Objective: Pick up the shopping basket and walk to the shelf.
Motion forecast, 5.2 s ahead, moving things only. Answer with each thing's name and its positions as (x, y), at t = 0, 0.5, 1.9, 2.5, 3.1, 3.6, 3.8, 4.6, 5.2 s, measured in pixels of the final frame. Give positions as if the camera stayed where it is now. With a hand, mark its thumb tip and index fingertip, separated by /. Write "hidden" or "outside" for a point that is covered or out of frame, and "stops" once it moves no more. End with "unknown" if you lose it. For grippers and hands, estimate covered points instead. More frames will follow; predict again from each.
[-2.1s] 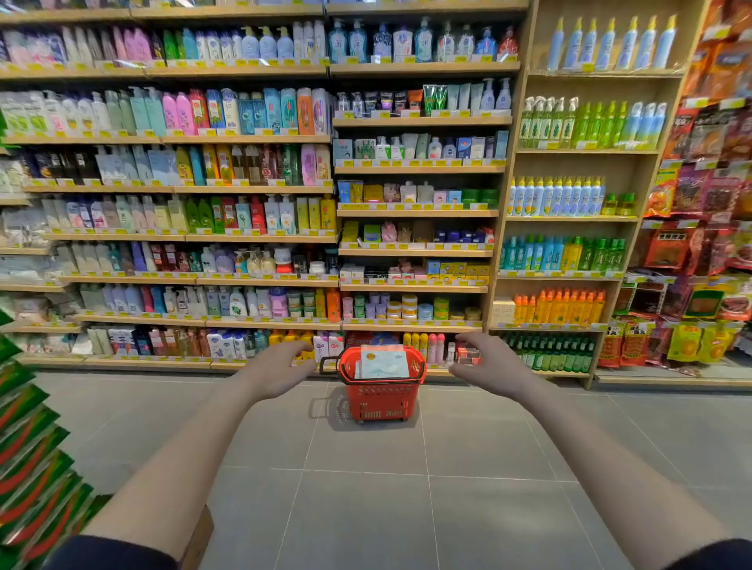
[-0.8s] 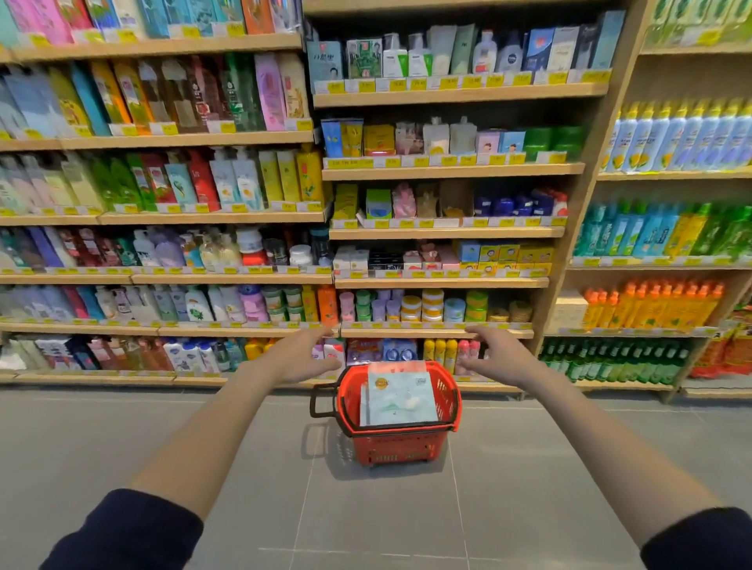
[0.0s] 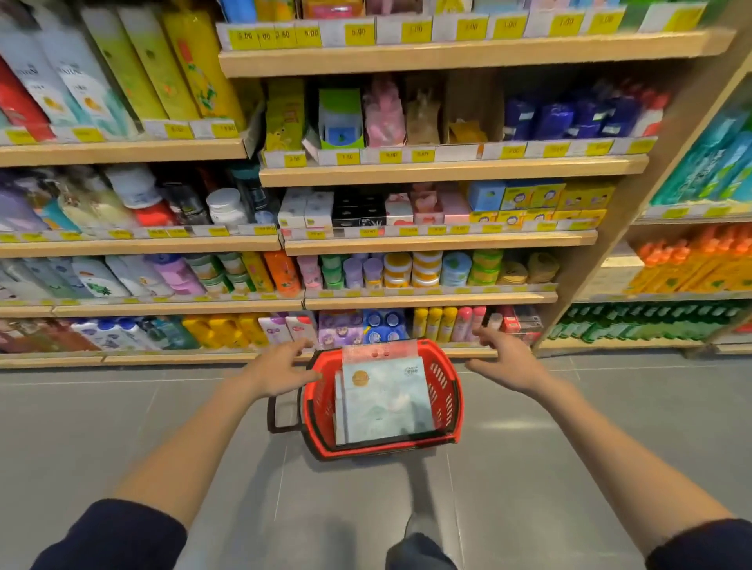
red shopping basket: (381, 400) (381, 400) (383, 405) (331, 339) (73, 349) outside outside outside outside
light blue tissue pack: (385, 397) (385, 397) (385, 397) (339, 331) (79, 333) outside outside outside outside
left hand: (324, 374)/(313, 344) (333, 367)/(324, 356) (318, 392)/(306, 366) (239, 348)/(204, 327) outside unknown
right hand: (466, 364)/(473, 331) (452, 356)/(461, 342) (443, 378)/(449, 356) (422, 295)/(424, 269) (212, 235)/(200, 199) outside outside outside outside

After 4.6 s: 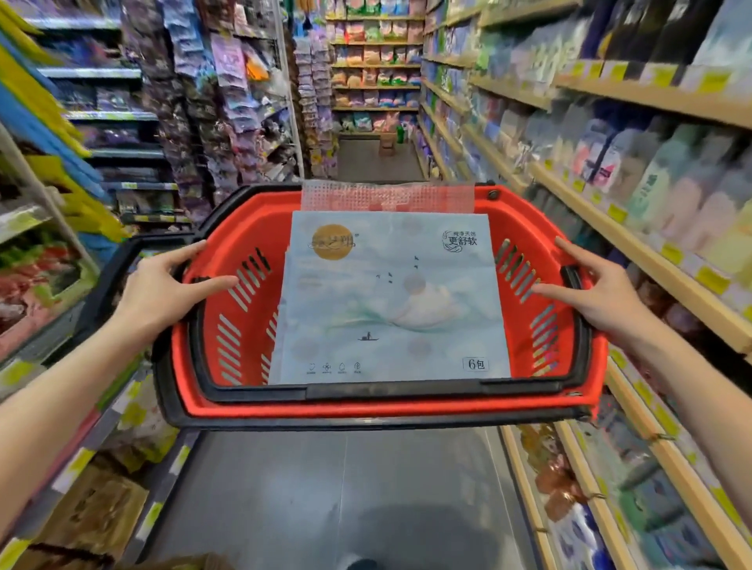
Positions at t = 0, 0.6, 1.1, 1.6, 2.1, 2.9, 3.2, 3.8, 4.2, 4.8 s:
red shopping basket: (385, 306) (370, 204) (356, 166) (343, 144) (355, 144) (376, 138) (394, 147) (410, 170) (414, 192) (423, 232)
light blue tissue pack: (394, 300) (374, 191) (360, 153) (343, 132) (356, 132) (374, 125) (391, 133) (408, 153) (416, 175) (426, 217)
left hand: (239, 277)/(212, 237) (291, 169)/(277, 147) (301, 137)/(285, 123) (296, 116)/(289, 104) (318, 119)/(310, 112) (353, 109)/(355, 104) (377, 119)/(381, 113) (405, 141)/(412, 138) (416, 165)/(424, 159) (425, 205)/(432, 199)
right hand: (531, 288)/(549, 237) (449, 186)/(468, 161) (415, 148)/(426, 131) (388, 133)/(400, 119) (390, 127)/(401, 119) (400, 131)/(412, 128) (411, 140)/(424, 139) (414, 156)/(429, 157) (418, 178)/(431, 185) (428, 227)/(440, 227)

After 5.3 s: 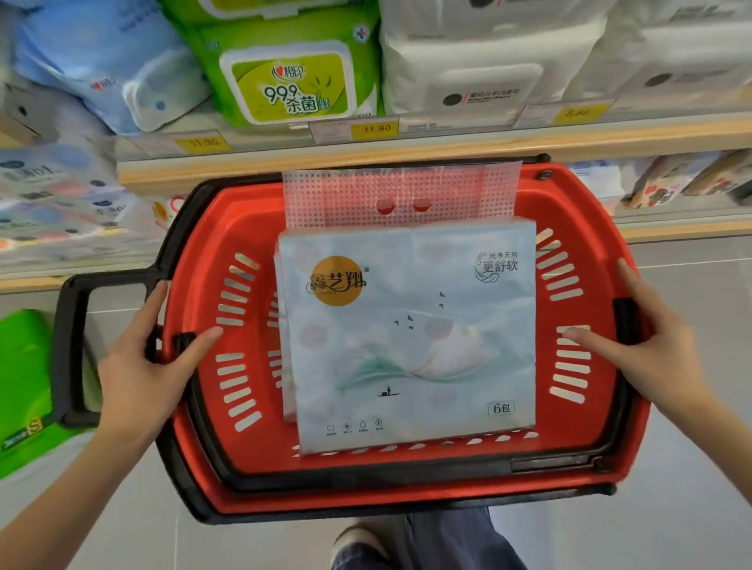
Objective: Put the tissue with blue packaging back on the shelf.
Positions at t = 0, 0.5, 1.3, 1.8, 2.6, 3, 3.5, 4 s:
light blue tissue pack: (411, 335) (411, 335) (408, 309) hidden hidden hidden hidden hidden
left hand: (218, 328)/(169, 282) (255, 345)/(221, 275) (341, 401)/(260, 240) unknown
right hand: (575, 336)/(617, 252) (523, 353)/(550, 257) (484, 375)/(543, 214) unknown

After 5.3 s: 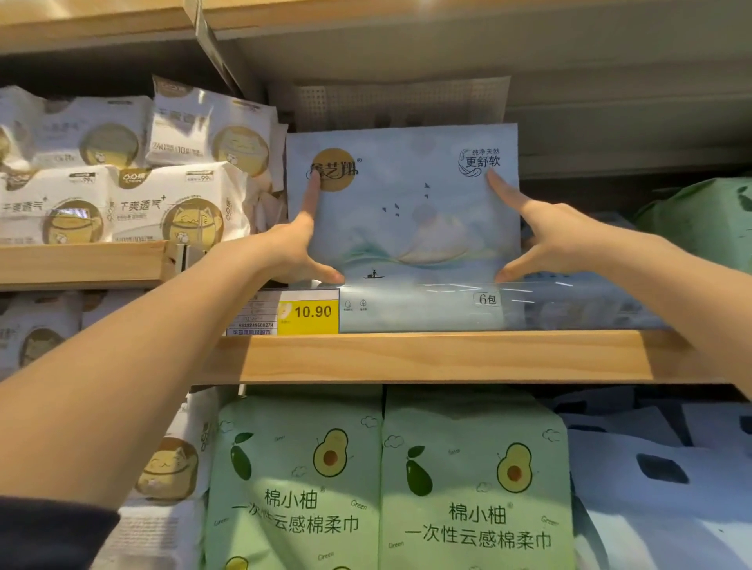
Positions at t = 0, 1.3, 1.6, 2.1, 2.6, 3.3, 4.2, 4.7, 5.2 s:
left hand: (344, 272)/(309, 170) (339, 262)/(304, 168) (338, 259)/(305, 159) (349, 281)/(308, 190) (350, 283)/(305, 190) (351, 278)/(298, 184) (329, 226)/(305, 193) (387, 422)/(340, 307) unknown
right hand: (493, 280)/(488, 165) (504, 267)/(494, 170) (497, 265)/(504, 166) (475, 287)/(489, 192) (475, 282)/(487, 182) (477, 294)/(491, 175) (500, 237)/(511, 179) outside unknown

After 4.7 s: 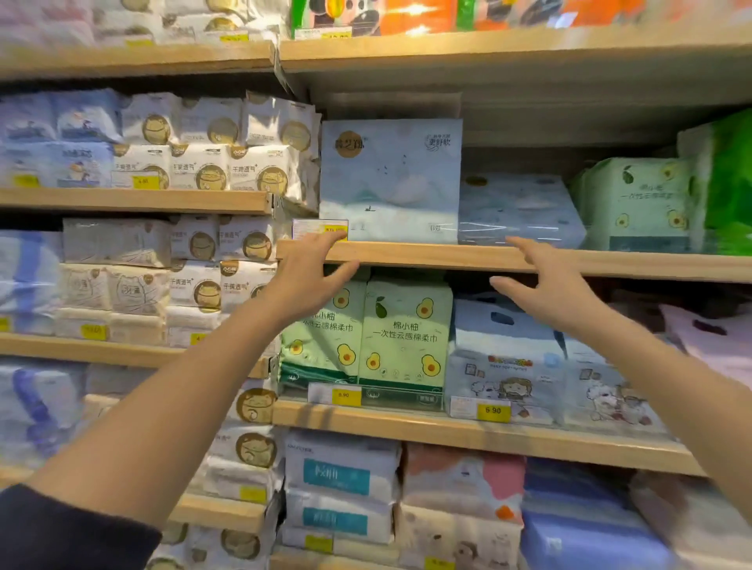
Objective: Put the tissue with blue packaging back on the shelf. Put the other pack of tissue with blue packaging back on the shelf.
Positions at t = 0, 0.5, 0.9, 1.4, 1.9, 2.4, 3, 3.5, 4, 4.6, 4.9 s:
light blue tissue pack: hidden outside outside outside outside outside outside outside outside (539, 544) (596, 390)
left hand: (357, 259)/(346, 225) (361, 562)/(349, 487) outside outside outside outside outside outside outside outside/(416, 440) (520, 454)/(444, 297)
right hand: (489, 274)/(504, 231) outside/(590, 510) outside outside outside outside outside outside outside outside/(702, 501) (712, 499)/outside

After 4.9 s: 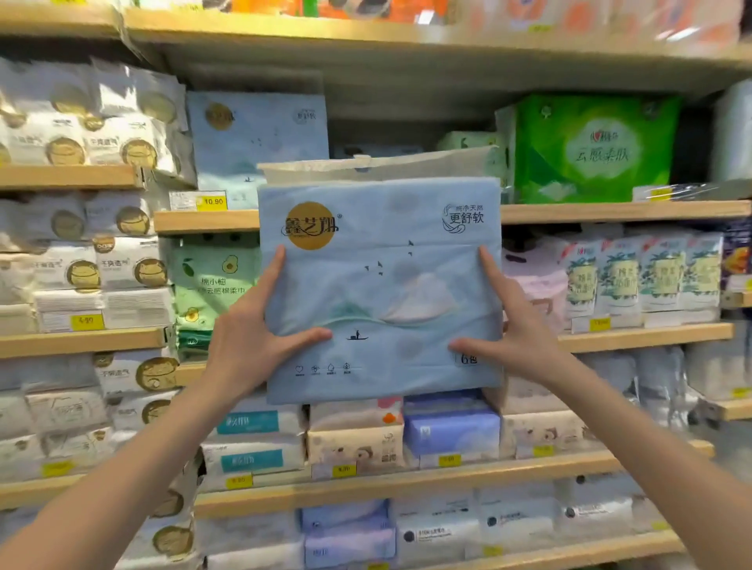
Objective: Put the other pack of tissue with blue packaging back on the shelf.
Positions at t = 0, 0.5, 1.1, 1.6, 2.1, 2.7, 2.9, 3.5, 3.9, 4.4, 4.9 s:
light blue tissue pack: (383, 289) (463, 201) (441, 107) (416, 90) (416, 135) (408, 153) (404, 155) (400, 157) (402, 157) stops
left hand: (336, 334)/(283, 240) (420, 245)/(366, 158) (399, 151)/(353, 62) (379, 128)/(336, 57) (384, 168)/(351, 101) (379, 178)/(353, 114) (376, 179)/(349, 116) (371, 181)/(345, 120) (370, 182)/(345, 122) (366, 181)/(345, 126) (370, 182)/(351, 153)
right hand: (449, 342)/(482, 245) (511, 245)/(548, 157) (475, 163)/(523, 78) (447, 138)/(487, 61) (440, 176)/(473, 105) (441, 183)/(454, 120) (439, 184)/(449, 124) (434, 186)/(442, 124) (436, 184)/(445, 124) (443, 181)/(454, 125) (469, 190)/(477, 152)

